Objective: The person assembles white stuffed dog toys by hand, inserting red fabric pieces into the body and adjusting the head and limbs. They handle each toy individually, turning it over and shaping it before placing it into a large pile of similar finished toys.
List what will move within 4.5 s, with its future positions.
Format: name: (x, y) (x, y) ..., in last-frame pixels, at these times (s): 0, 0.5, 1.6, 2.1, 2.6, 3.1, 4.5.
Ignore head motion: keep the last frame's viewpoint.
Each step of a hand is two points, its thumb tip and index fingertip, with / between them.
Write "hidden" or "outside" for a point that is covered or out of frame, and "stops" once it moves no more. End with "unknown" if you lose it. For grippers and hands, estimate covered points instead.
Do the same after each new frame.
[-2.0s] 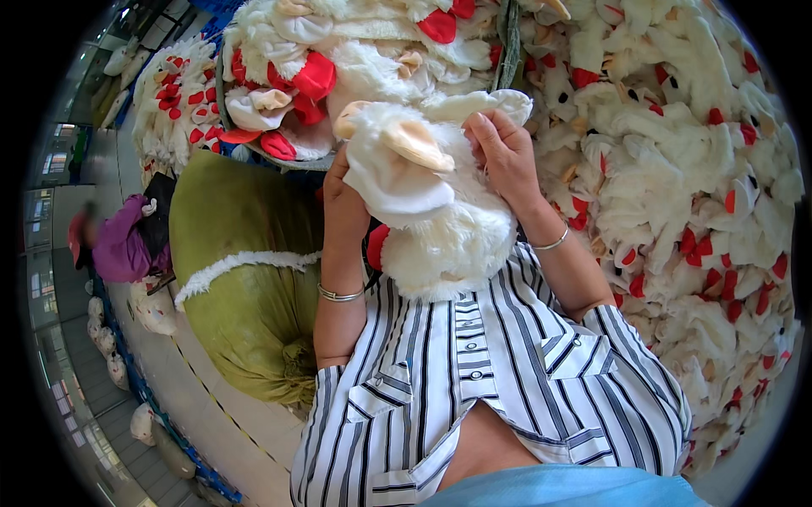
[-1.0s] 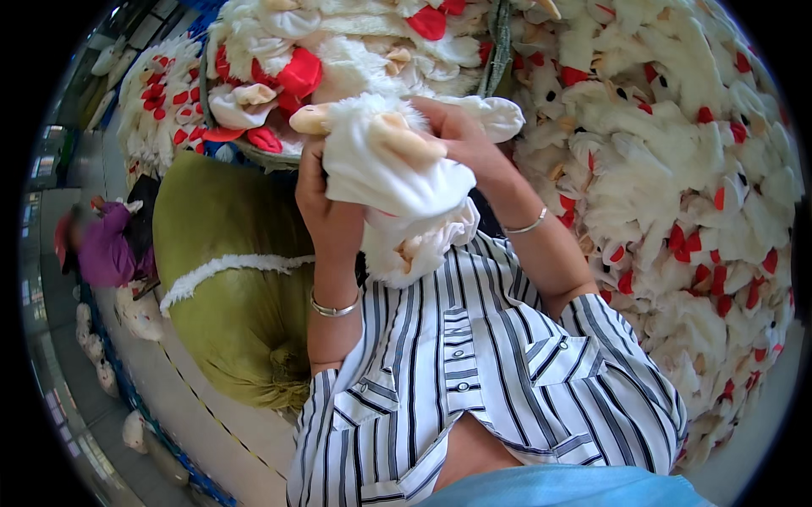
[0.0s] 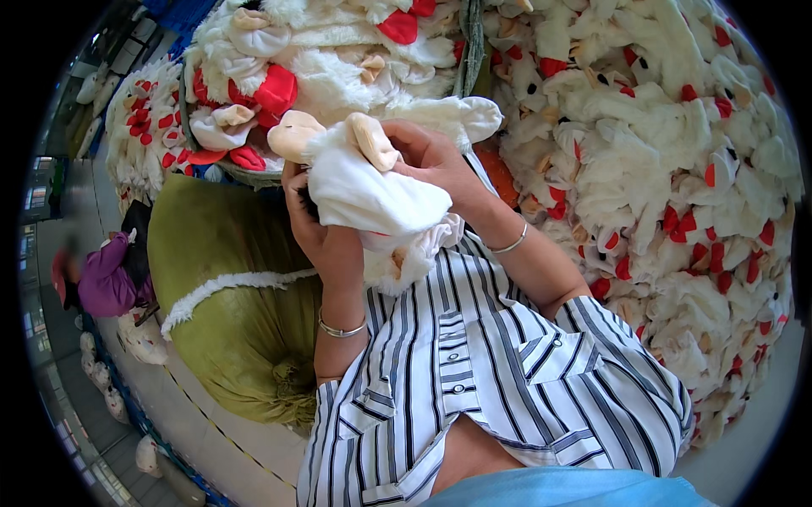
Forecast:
white plush toy skin with red paws: (378, 196) (415, 197) (348, 208) (353, 216) (376, 218) (373, 189) (366, 186)
left hand: (340, 186)/(317, 168) (375, 214)/(381, 166) (174, 281)/(164, 269) (204, 256)/(208, 258) (353, 217)/(331, 168) (330, 121)/(336, 114) (279, 147)/(278, 136)
right hand: (382, 162)/(363, 133) (400, 135)/(382, 136) (491, 59)/(470, 48) (469, 91)/(460, 90) (446, 79)/(431, 81) (431, 100)/(423, 97) (473, 199)/(476, 227)

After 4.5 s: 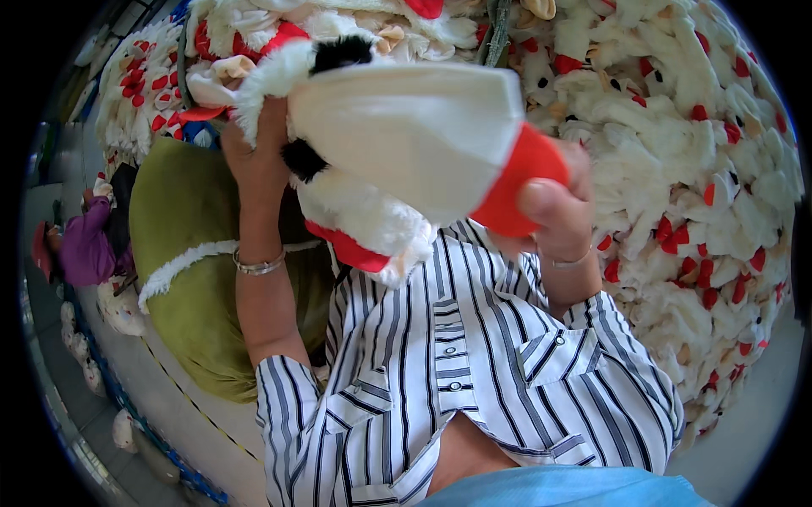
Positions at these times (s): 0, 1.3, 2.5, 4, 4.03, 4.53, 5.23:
white plush toy skin with red paws: (381, 158) (374, 113) (400, 118) (408, 121) stops
left hand: (281, 109)/(281, 97) (333, 69)/(325, 58) (449, 92)/(454, 70) (438, 110)/(440, 91) (441, 110)/(443, 91) (420, 93)/(423, 80) (424, 98)/(418, 91)
right hand: (512, 185)/(505, 216) (475, 130)/(476, 116) (485, 98)/(463, 62) (473, 82)/(459, 84) (473, 80)/(458, 82) (489, 73)/(475, 73) (476, 98)/(482, 85)

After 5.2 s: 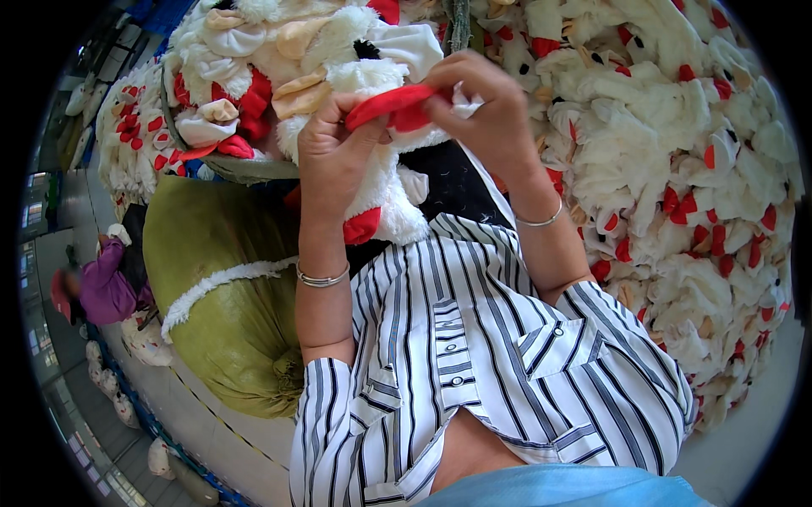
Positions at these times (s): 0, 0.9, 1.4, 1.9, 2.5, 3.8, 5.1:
left hand: (384, 112)/(378, 107) (390, 123)/(388, 110) (390, 118)/(388, 114) (383, 115)/(380, 119) (413, 120)/(390, 91) (390, 107)/(377, 97) (412, 116)/(407, 104)
right hand: (432, 103)/(434, 89) (421, 102)/(428, 87) (439, 98)/(428, 98) (441, 99)/(429, 104) (445, 91)/(432, 103) (480, 94)/(477, 107) (435, 115)/(425, 115)

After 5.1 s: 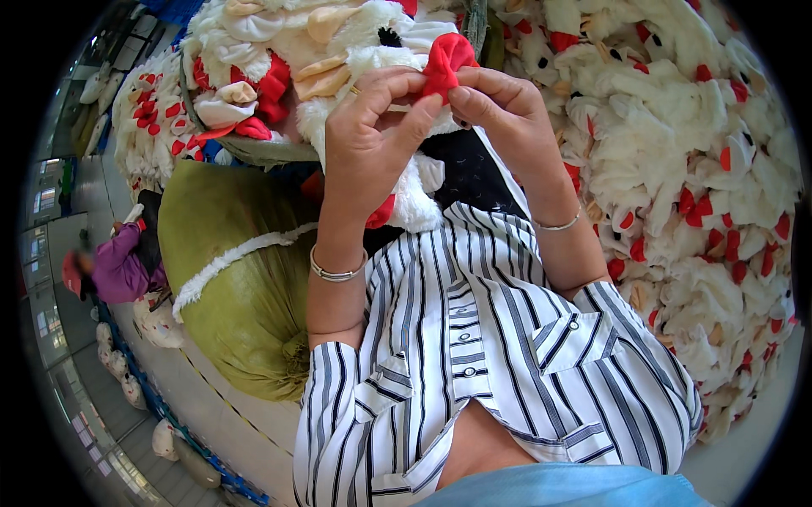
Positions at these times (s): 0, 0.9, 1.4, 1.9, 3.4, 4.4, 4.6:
white plush toy skin with red paws: (393, 120) (373, 127) (371, 188) (376, 191) (366, 204) (373, 209) (374, 213)
left hand: (430, 98)/(425, 87) (379, 190)/(373, 175) (136, 293)/(120, 250) (285, 162)/(276, 127) (292, 155)/(287, 134) (323, 165)/(303, 167) (335, 170)/(313, 167)
right hand: (453, 98)/(442, 99) (510, 55)/(500, 51) outside (355, 128)/(380, 130) (326, 150)/(299, 139) (329, 183)/(343, 181) (334, 153)/(331, 149)

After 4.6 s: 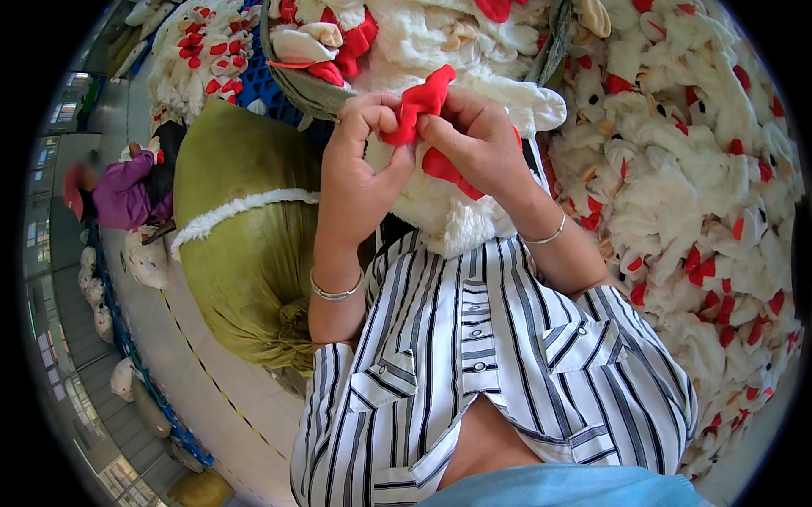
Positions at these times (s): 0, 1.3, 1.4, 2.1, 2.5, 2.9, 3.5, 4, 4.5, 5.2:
white plush toy skin with red paws: (438, 188) (417, 157) (416, 157) (680, 74) (720, 118) stops
white plush toy skin with red paws: (501, 99) (501, 99) (501, 99) (501, 99) (456, 109) (428, 169) (469, 191) (483, 166) (478, 140) (385, 184)
left hand: (413, 136)/(394, 125) (147, 206)/(132, 199) (142, 209)/(113, 201) (249, 109)/(259, 96) (421, 136)/(431, 136) (397, 140)/(412, 131) (505, 267)/(515, 221) (438, 140)/(414, 92) (344, 105)/(355, 123) (165, 133)/(220, 93)
right hand: (419, 118)/(413, 115) (628, 71)/(605, 76) (630, 65)/(605, 63) (748, 149)/(742, 126) (471, 136)/(481, 134) (450, 289)/(449, 280) (465, 152)/(459, 146) (541, 123)/(514, 94) (551, 56)/(532, 37) (505, 134)/(447, 62)

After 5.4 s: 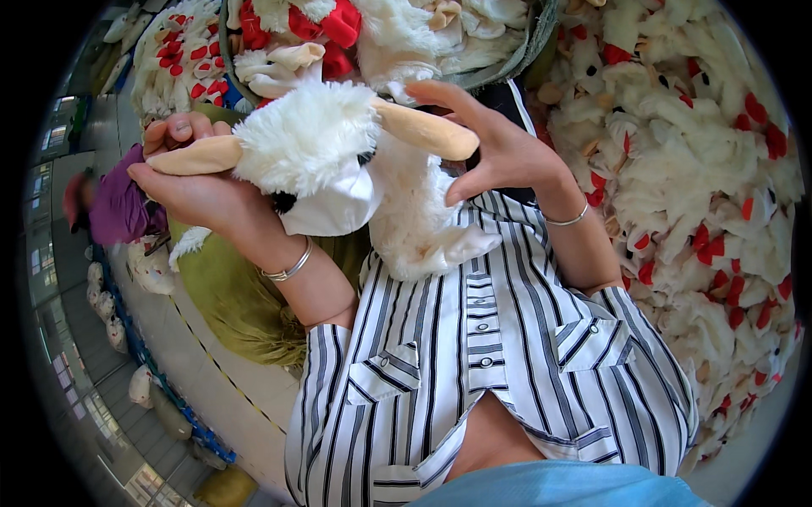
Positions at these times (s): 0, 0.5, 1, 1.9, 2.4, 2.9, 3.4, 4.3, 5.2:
white plush toy skin with red paws: (368, 177) (382, 147) (421, 134) (415, 173) (429, 180) (407, 189) (374, 198) (315, 253) (403, 104)
left hand: (134, 173)/(168, 126) (142, 152)/(184, 117) (226, 147)/(230, 137) (384, 89)/(401, 93) (399, 130)/(410, 125) (379, 104)/(399, 95) (340, 105)/(356, 90) (373, 109)/(378, 96) (361, 52)/(351, 43)
right hand: (445, 205)/(415, 92) (496, 28)/(471, 16) (545, 24)/(526, 13) (407, 111)/(414, 85) (432, 105)/(444, 92) (394, 145)/(425, 150) (441, 114)/(434, 131) (597, 88)/(546, 79) (432, 184)/(408, 129)

